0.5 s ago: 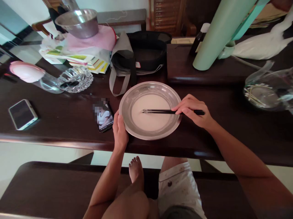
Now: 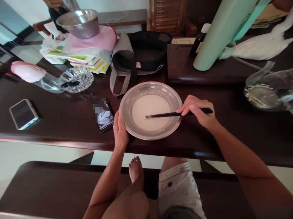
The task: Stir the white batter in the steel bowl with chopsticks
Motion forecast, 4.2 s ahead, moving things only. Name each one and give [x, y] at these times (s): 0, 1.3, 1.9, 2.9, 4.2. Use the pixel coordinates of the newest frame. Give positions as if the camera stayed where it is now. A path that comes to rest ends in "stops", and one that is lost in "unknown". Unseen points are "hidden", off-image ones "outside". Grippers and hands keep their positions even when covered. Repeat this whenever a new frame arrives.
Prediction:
pair of black chopsticks: [179, 114] [175, 111] [173, 115] [176, 115] [179, 112]

